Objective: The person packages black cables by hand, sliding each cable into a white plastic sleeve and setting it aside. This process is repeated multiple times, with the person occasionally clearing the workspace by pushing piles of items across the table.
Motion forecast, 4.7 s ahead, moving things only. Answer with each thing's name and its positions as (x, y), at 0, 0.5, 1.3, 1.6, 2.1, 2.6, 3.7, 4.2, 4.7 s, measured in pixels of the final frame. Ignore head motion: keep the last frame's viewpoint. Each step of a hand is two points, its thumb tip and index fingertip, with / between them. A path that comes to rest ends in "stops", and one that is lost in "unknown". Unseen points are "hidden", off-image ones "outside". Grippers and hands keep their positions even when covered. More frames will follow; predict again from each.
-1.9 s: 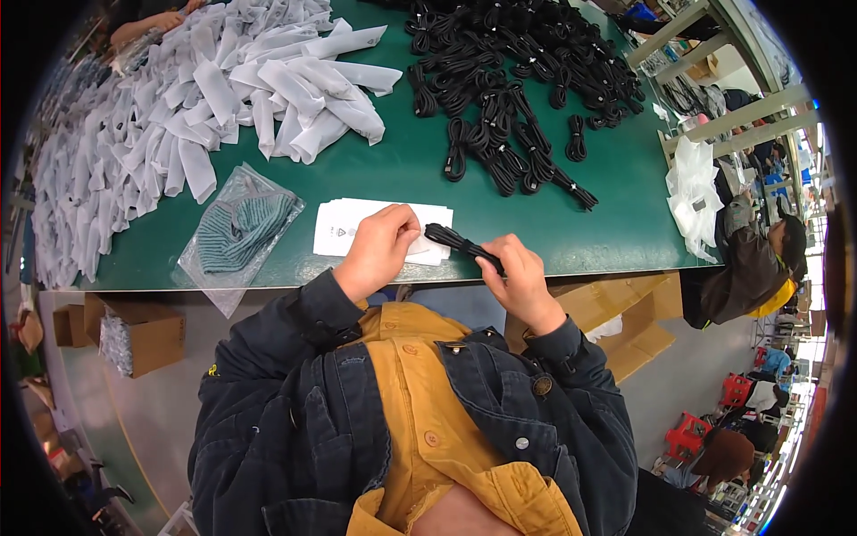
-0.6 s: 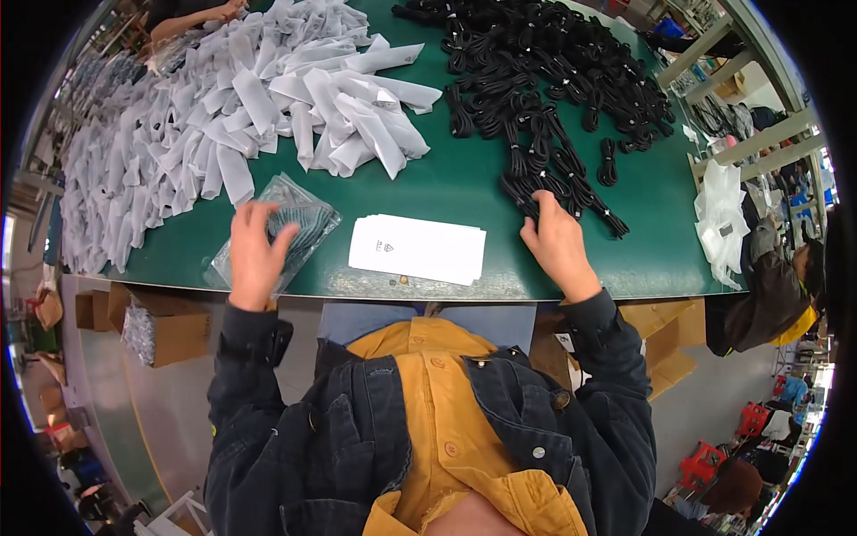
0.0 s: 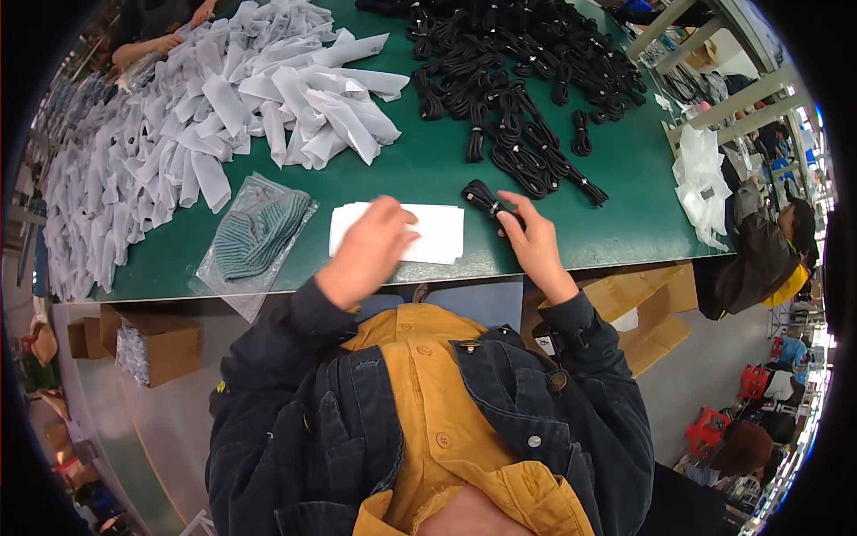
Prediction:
coiled black cable: (493, 206) (489, 231) (467, 237) (453, 231) (451, 218) hidden hidden hidden hidden
white plastic sleeve: (398, 232) (394, 230) (404, 211) (402, 226) (423, 228) (445, 244) (351, 120) stops
coiled black cable: (516, 170) (516, 170) (516, 170) (516, 170) (516, 170) (516, 170) (516, 191) (491, 232) (474, 259)
white plastic sleeve: hidden hidden hidden hidden hidden hidden (395, 231) (393, 231) (401, 212)
left hand: (408, 239)/(404, 222) (440, 234)/(433, 231) (436, 226)/(435, 222) (440, 222)/(438, 220) (438, 189)/(440, 193) (447, 186)/(459, 188) (443, 243)/(438, 234) (437, 238)/(434, 234) (434, 237)/(431, 234)
right hand: (502, 215)/(502, 202) (501, 245)/(502, 220) (486, 234)/(487, 220) (468, 231)/(467, 216) (459, 231)/(462, 211) (452, 220)/(457, 210) (512, 209)/(523, 193) (501, 248)/(506, 232) (488, 267)/(487, 251)

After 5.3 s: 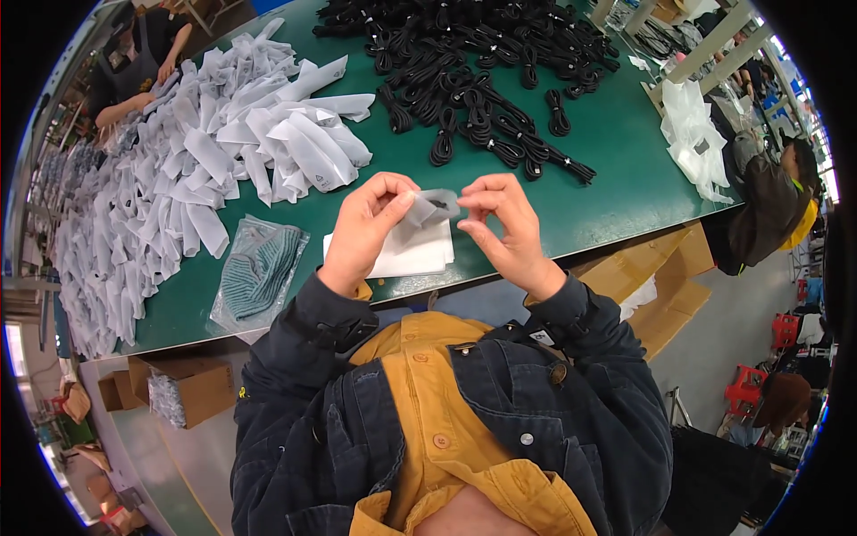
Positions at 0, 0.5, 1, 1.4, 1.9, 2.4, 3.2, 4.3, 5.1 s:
white plastic sleeve: (424, 214) (326, 126) (335, 119) stops
coiled black cable: (514, 157) (520, 152) (508, 194) (474, 257) (456, 260) (419, 199) hidden hidden hidden
white plastic sleeve: hidden (388, 246) (388, 246) (384, 249) (395, 258) (410, 228) (299, 218) stops
coiled black cable: (525, 138) (525, 138) (525, 138) (525, 138) (525, 138) (525, 138) (522, 195) (465, 270) (435, 236)
white plastic sleeve: hidden hidden hidden hidden hidden hidden (386, 250) (394, 252) (412, 246)
left hand: (414, 199)/(413, 201) (329, 157)/(318, 140) (432, 253)/(426, 247) (422, 247)/(418, 244) (427, 255)/(425, 250) (386, 191)/(392, 194) (429, 262)/(427, 247) (428, 257)/(426, 253) (423, 218)/(420, 225)
right hand: (460, 230)/(456, 197) (538, 150)/(540, 138) (526, 204)/(527, 204) (495, 257)/(496, 260) (481, 260)/(480, 249) (464, 218)/(468, 199) (535, 207)/(535, 194) (480, 267)/(469, 252) (447, 243)/(443, 224)

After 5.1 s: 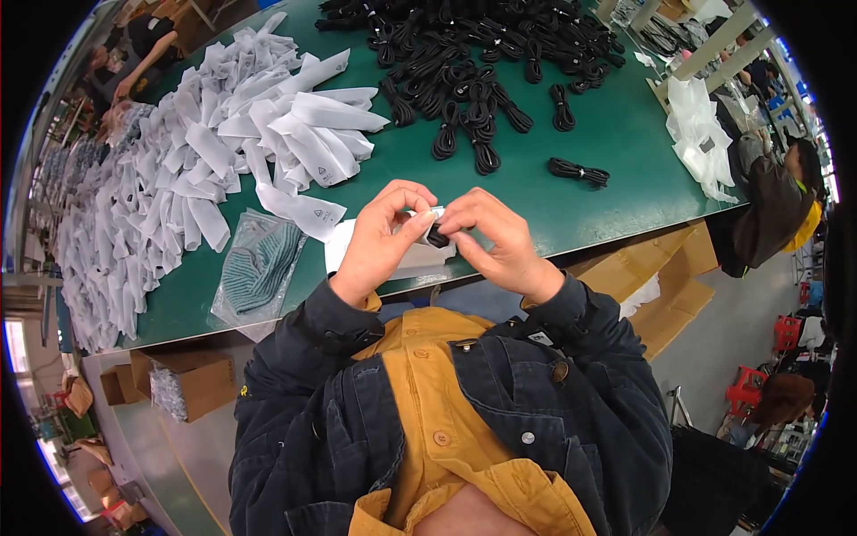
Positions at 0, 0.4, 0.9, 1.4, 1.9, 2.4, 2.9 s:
white plastic sleeve: (415, 241) (434, 223) (308, 152) stops
coiled black cable: (578, 172) (578, 172) (566, 175) (481, 232) (467, 260) (462, 259) (443, 220)
white plastic sleeve: hidden hidden (388, 244) (388, 244) (388, 247) (386, 234) (411, 230)
left hand: (426, 213)/(422, 220) (401, 171)/(409, 173) (421, 246)/(418, 232) (428, 249)/(425, 244) (433, 256)/(432, 251) (433, 259)/(434, 255) (427, 208)/(421, 209)
right hand: (450, 238)/(446, 220) (464, 200)/(461, 185) (576, 192)/(578, 174) (496, 246)/(486, 216) (479, 262)/(467, 242) (478, 242)/(468, 251) (457, 234)/(454, 209)

